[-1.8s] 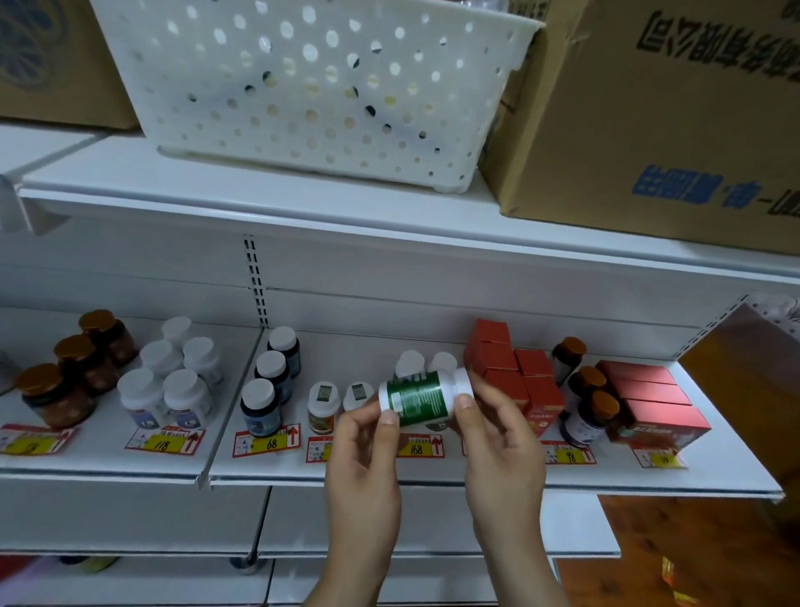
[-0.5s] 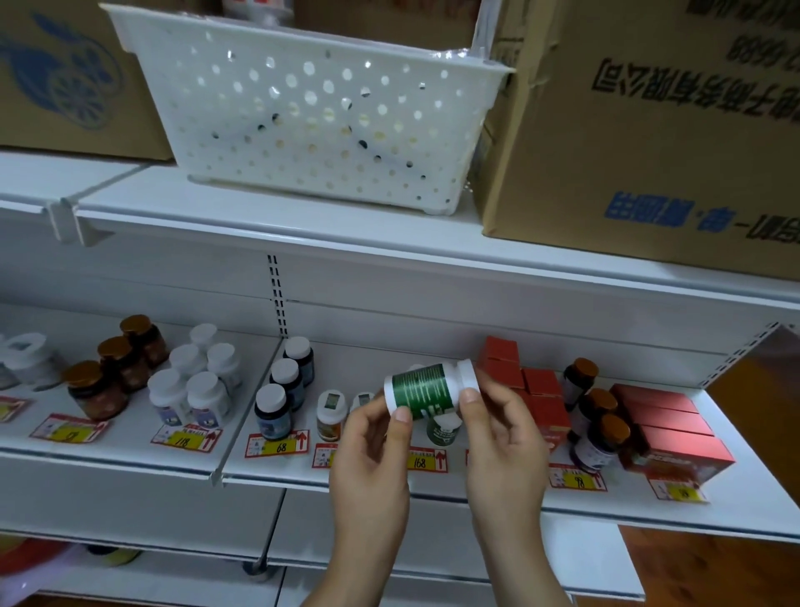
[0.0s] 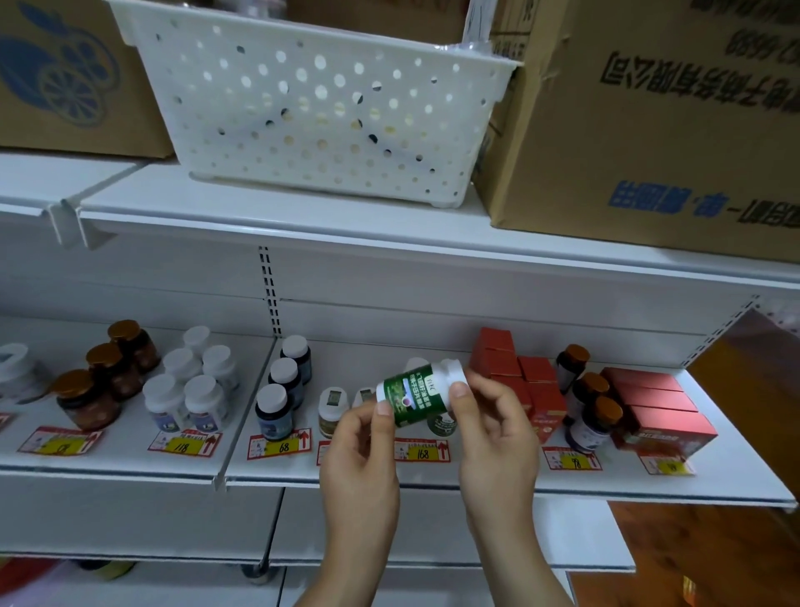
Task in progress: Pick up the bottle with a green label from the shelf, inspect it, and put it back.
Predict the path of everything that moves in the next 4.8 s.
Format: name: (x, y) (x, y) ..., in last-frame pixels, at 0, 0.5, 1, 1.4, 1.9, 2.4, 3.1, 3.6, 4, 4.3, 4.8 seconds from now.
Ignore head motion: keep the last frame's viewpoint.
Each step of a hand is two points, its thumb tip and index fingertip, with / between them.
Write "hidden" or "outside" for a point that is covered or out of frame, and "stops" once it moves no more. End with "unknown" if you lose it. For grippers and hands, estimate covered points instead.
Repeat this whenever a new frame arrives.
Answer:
white bottle with green label: (421, 390) (425, 393) (445, 386) (443, 371) (444, 372) (418, 399) stops
white bottle with green label: (441, 423) (441, 423) (441, 423) (441, 423) (441, 423) (441, 423) (441, 423) (451, 402) (475, 374) (465, 368) (433, 377)
left hand: (383, 403)/(399, 411) (387, 397)/(412, 398) (397, 397)/(421, 398) (437, 396)/(402, 362) (418, 409)/(403, 371) (415, 464)/(409, 438) (415, 502)/(408, 490) (417, 468)/(415, 458) (445, 403)/(448, 391) (427, 387)/(430, 384) (398, 389)/(404, 390)
right hand: (459, 385)/(464, 372) (442, 407)/(471, 372) (455, 402)/(482, 362) (472, 400)/(453, 391) (468, 374)/(466, 367) (430, 397)/(432, 389) (440, 400)/(440, 382) (462, 403)/(461, 397) (501, 371)/(506, 358) (496, 371)/(501, 350) (474, 382)/(473, 363)

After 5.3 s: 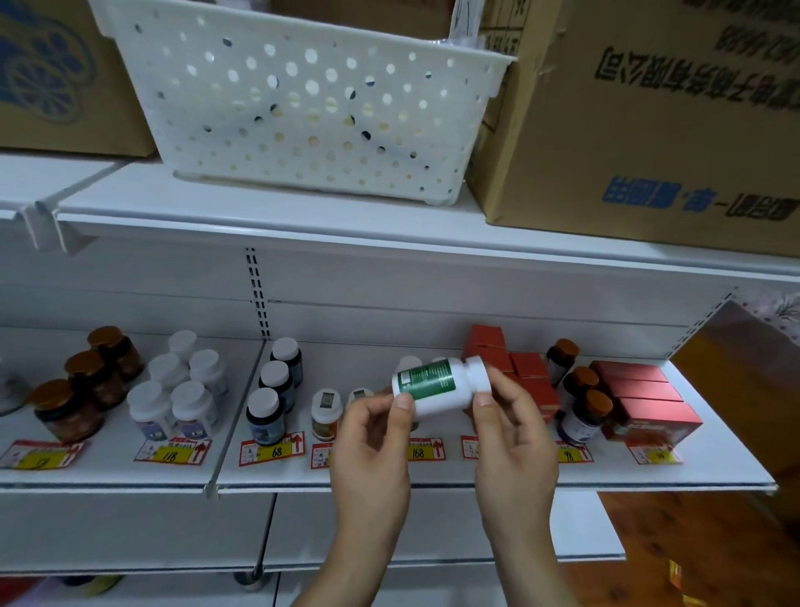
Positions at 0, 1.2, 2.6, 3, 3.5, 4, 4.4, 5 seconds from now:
white bottle with green label: (440, 384) (473, 379) (474, 381) (469, 383) (477, 385) (450, 402) stops
left hand: (401, 396)/(406, 398) (429, 391)/(429, 392) (438, 395)/(429, 381) (451, 394)/(427, 364) (444, 428)/(430, 389) (410, 468)/(405, 446) (402, 471)/(401, 460) (396, 513)/(399, 489)
right hand: (479, 393)/(482, 367) (498, 375)/(500, 356) (499, 384)/(490, 377) (491, 394)/(480, 385) (485, 389)/(479, 368) (452, 394)/(445, 378) (447, 401)/(439, 389) (411, 362)/(411, 363)

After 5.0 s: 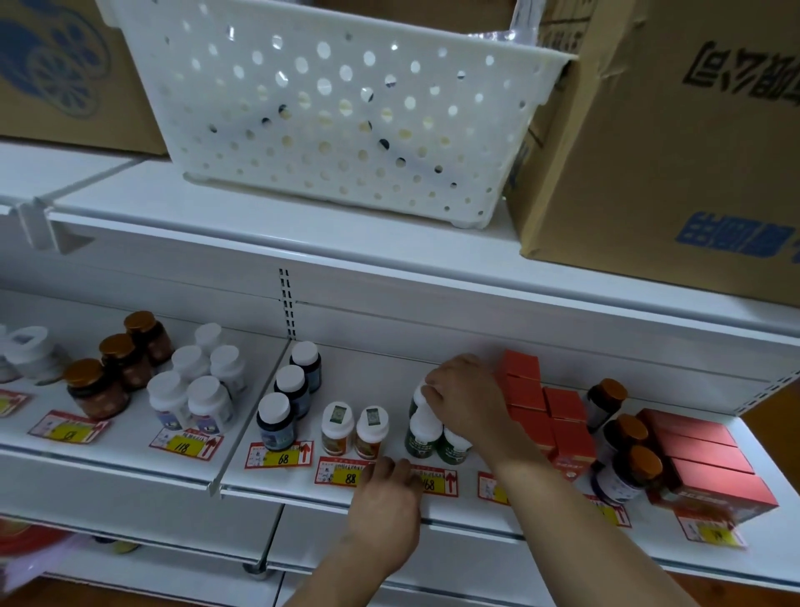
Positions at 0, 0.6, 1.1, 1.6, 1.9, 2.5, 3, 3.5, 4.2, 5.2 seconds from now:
white bottle with green label: (424, 395) (436, 372) (467, 415) (472, 422) (454, 409) (458, 397) (466, 398) (457, 404) (454, 411) (459, 405)
left hand: (396, 546)/(402, 521) (412, 469)/(416, 452) (426, 429)/(427, 417) (423, 423)/(424, 411) (400, 403)/(407, 400) (408, 394)/(411, 385) (425, 400)/(427, 395) (421, 404)/(419, 406) (411, 410)/(432, 408) (443, 418)/(418, 387)
right hand: (431, 385)/(431, 385) (455, 364)/(453, 349) (503, 400)/(500, 387) (503, 400)/(505, 392) (485, 393)/(492, 377) (495, 383)/(500, 370) (498, 391)/(506, 379) (491, 398)/(502, 383) (455, 418)/(496, 390) (504, 412)/(494, 407)

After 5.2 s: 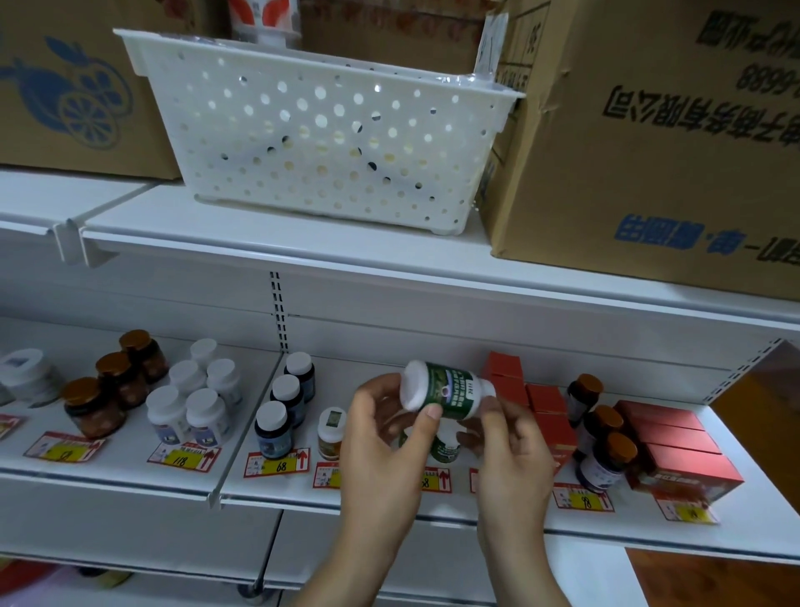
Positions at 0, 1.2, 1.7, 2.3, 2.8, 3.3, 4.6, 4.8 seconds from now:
white bottle with green label: (446, 390) (430, 374) (417, 388) (425, 392) stops
white bottle with green label: hidden (442, 403) (443, 403) (444, 403) (450, 390) (470, 400) (470, 409) (469, 406)
left hand: (433, 408)/(409, 381) (429, 470)/(417, 451) (409, 510)/(403, 512) (410, 494)/(405, 480) (404, 497)/(409, 468) (442, 431)/(455, 428) (437, 431)/(436, 416) (438, 426)/(438, 415)
right hand: (488, 401)/(478, 397) (445, 378)/(442, 363) (427, 398)/(428, 392) (450, 394)/(452, 405) (463, 383)/(464, 390) (499, 378)/(497, 368) (516, 412)/(512, 397) (518, 409)/(511, 394)

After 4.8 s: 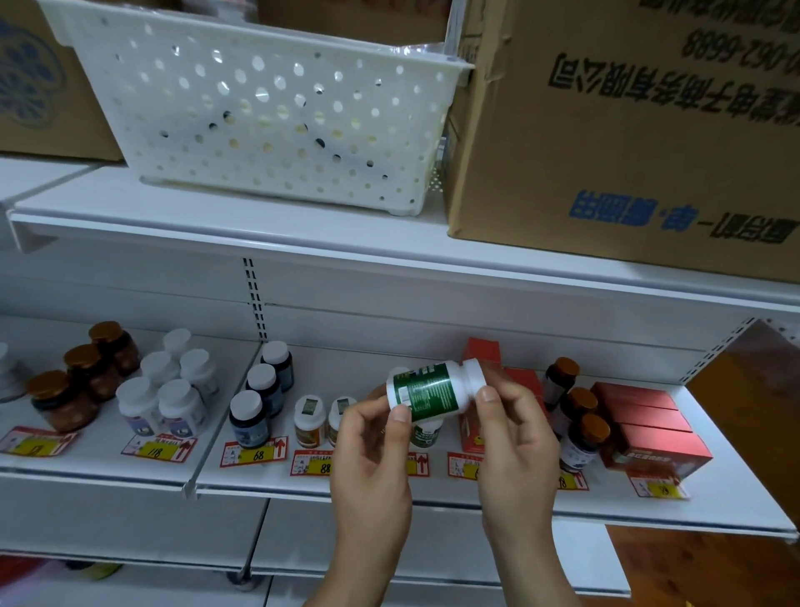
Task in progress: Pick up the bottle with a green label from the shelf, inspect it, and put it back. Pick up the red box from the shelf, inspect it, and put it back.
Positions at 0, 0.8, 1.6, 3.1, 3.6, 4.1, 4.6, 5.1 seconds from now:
white bottle with green label: (435, 389) (435, 377) (432, 381) (447, 379) (446, 359) (427, 381) stops
red box with yellow cartoon: (470, 431) (470, 431) (470, 431) (470, 431) (470, 431) (470, 431) (470, 431) (485, 419)
left hand: (402, 410)/(404, 399) (397, 395)/(403, 390) (401, 389)/(412, 398) (438, 393)/(418, 353) (437, 461)/(432, 429) (430, 479)/(417, 456) (429, 506)/(425, 483) (466, 519)/(461, 504)
right hand: (483, 391)/(477, 376) (481, 375)/(480, 364) (473, 375)/(477, 364) (486, 386)/(476, 387) (452, 360)/(456, 347) (431, 391)/(439, 387) (467, 375)/(455, 369) (493, 435)/(495, 413)

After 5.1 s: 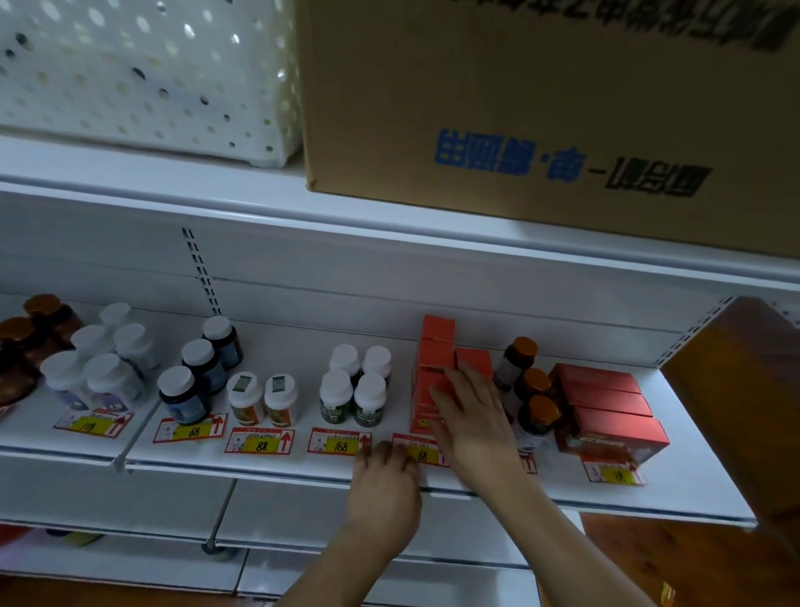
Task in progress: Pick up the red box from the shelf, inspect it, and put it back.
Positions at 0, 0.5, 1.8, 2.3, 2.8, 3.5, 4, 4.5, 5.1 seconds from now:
red box with yellow cartoon: (430, 400) (438, 399) (477, 415) (475, 401) (478, 400) (474, 399) (478, 401) (477, 398) (473, 396)
left hand: (404, 502)/(403, 486) (415, 437)/(407, 397) (454, 437)/(453, 413) (450, 433)/(442, 381) (460, 422)/(460, 379) (459, 423)/(449, 376) (456, 413)/(462, 377) (455, 412)/(457, 371) (478, 413)/(462, 354)
right hand: (436, 418)/(442, 394) (444, 409)/(443, 369) (475, 475)/(518, 419) (493, 465)/(495, 405) (507, 462)/(507, 407) (509, 453)/(510, 398) (502, 437)/(528, 398) (509, 445)/(510, 390) (502, 439)/(518, 388)

